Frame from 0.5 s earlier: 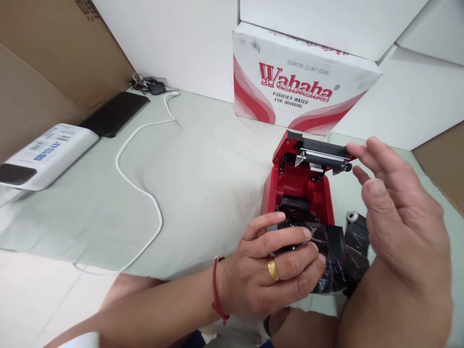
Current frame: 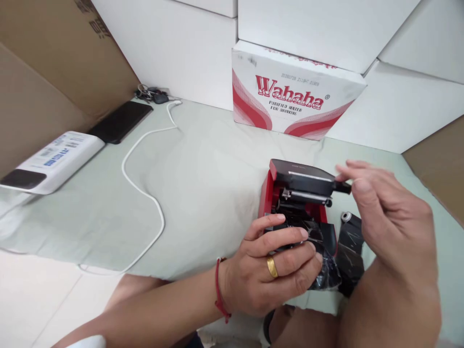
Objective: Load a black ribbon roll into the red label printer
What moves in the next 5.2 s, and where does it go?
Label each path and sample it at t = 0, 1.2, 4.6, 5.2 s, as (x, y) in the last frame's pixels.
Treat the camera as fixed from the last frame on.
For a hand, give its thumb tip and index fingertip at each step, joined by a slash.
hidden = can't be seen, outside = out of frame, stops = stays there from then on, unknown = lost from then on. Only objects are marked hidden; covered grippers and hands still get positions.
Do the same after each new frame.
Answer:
black ribbon roll: (294, 213) (311, 232) (333, 215) (333, 215)
black ribbon roll: (351, 232) (351, 232) (366, 223) (296, 201)
left hand: (306, 269)/(322, 265) (255, 216)/(286, 194) (276, 248)/(283, 211) (287, 278)/(333, 291)
right hand: (346, 186)/(334, 170) (331, 228)/(318, 218) (354, 236)/(337, 204) (301, 198)/(286, 185)

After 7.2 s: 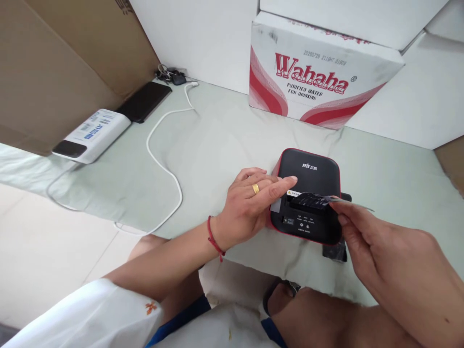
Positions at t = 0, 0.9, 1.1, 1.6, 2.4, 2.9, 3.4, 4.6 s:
red label printer with hinged lid: (307, 195) (306, 191) (305, 188) (307, 188) (307, 186) (308, 188) (307, 188) (310, 185)
black ribbon roll: (344, 201) (344, 201) (344, 201) (344, 201) (344, 201) (342, 198) outside (302, 195)
black ribbon roll: (313, 201) (321, 228) (303, 194) (326, 206) (363, 223) (351, 240) stops
left hand: (270, 190)/(305, 181) (272, 202)/(273, 140) (275, 204)/(276, 144) (277, 206)/(288, 156) (275, 200)/(289, 159) (275, 205)/(288, 163) (273, 204)/(285, 161) (307, 242)/(322, 237)
right hand: (349, 220)/(333, 201) (340, 221)/(313, 211) (340, 217)/(312, 209) unknown

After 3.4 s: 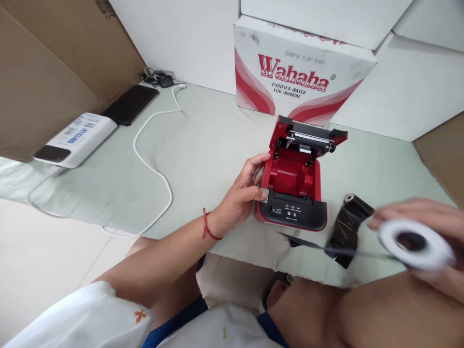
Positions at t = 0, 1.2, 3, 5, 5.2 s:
black ribbon roll: (413, 244) (282, 184) (298, 194) (341, 189) (336, 197)
left hand: (261, 198)/(271, 157) (292, 230)/(307, 224) (254, 191)/(286, 174) (267, 195)/(274, 155) (266, 193)/(272, 157)
right hand: (396, 253)/(369, 222) (324, 164)/(315, 162) (325, 207)/(315, 192) (355, 209)/(348, 210) (356, 217)/(345, 208)

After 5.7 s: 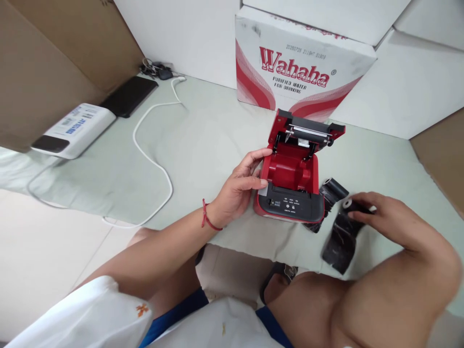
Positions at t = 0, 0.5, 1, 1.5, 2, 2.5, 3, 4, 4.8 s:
red label printer with hinged lid: (293, 174) (293, 174) (292, 161) (292, 161) (291, 178) (291, 182) (290, 177) (292, 172) (291, 172)
black ribbon roll: (354, 210) (324, 187) (286, 170) (275, 179) (272, 182) (294, 189) (301, 203) (284, 176) (358, 202)
left hand: (265, 185)/(271, 153) (266, 185)/(269, 156) (273, 238)/(304, 224) (285, 228)/(294, 235) (280, 230)/(293, 228) (239, 182)/(274, 156) (253, 179)/(281, 157) (269, 189)/(268, 140) (252, 155)/(233, 182)
right hand: (347, 210)/(344, 203) (326, 197)/(317, 178) (290, 173)/(282, 161) (338, 149)/(328, 146) (330, 157)/(329, 137) (331, 200)/(306, 187) (330, 200)/(304, 188) (310, 187)/(292, 185) (374, 219)/(365, 207)

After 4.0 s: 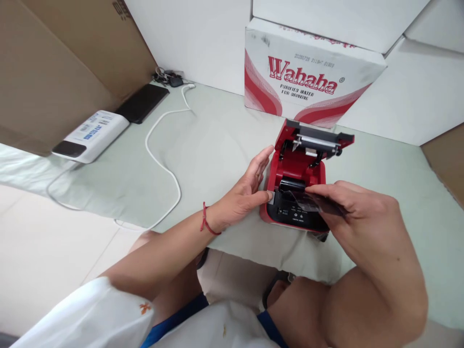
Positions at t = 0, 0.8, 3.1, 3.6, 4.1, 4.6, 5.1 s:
black ribbon roll: (342, 199) (342, 199) hidden (297, 176) (288, 189) stops
black ribbon roll: (296, 188) (369, 213) (350, 205) stops
left hand: (277, 197)/(276, 148) (260, 162)/(241, 188) (248, 161)/(264, 179) (264, 170)/(264, 182) (273, 210)/(284, 202) (287, 230)/(296, 229) (285, 236)/(295, 236)
right hand: (319, 196)/(301, 193) (386, 230)/(375, 217) unknown

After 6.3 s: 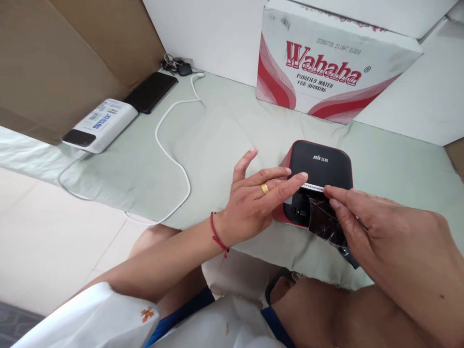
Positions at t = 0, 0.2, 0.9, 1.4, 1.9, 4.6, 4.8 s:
black ribbon roll: (325, 217) (325, 217) (325, 217) (325, 217) (325, 200) (359, 206) (359, 206)
black ribbon roll: (381, 210) (381, 210) (381, 210) (381, 210) (381, 210) hidden (387, 243)
left hand: (267, 186)/(312, 177) (271, 183)/(314, 173) (289, 188)/(306, 155) (288, 181)/(299, 180) (289, 186)/(295, 186) (290, 193)/(295, 165) (290, 193)/(294, 166)

